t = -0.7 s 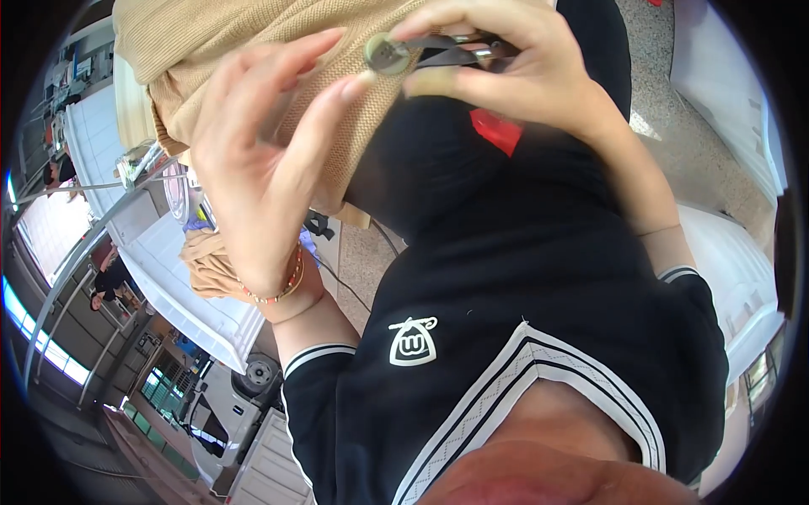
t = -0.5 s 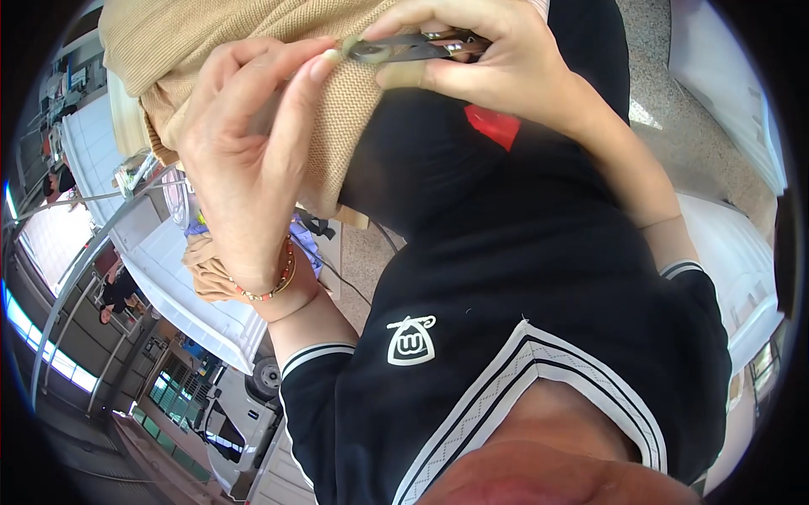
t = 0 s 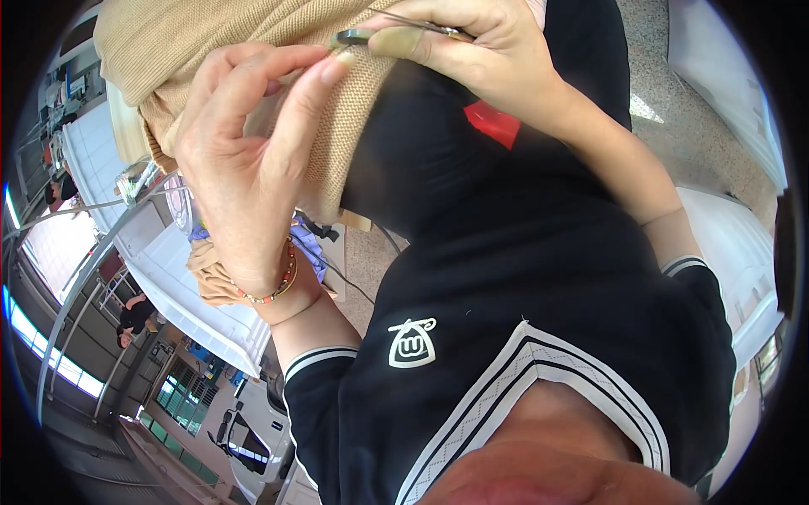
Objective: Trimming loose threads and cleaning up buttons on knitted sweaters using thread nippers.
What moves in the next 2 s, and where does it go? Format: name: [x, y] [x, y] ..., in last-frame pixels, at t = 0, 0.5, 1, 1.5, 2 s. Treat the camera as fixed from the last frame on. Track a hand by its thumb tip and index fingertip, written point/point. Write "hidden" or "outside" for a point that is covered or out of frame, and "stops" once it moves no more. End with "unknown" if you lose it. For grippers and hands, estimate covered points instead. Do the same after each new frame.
tan knitted sweater with button: [227, 53] [203, 53] [213, 57] [205, 62] [204, 59]
metal thread nippers: [432, 27] outside [429, 10] [389, 33] [367, 28]
left hand: [313, 68]/[313, 55] [292, 68]/[283, 19] [324, 79]/[304, 43] [319, 69]/[290, 40] [311, 65]/[292, 38]
right hand: [380, 50]/[351, 29] [346, 34]/[315, 12] [362, 46]/[335, 12] [394, 61]/outside [378, 57]/outside

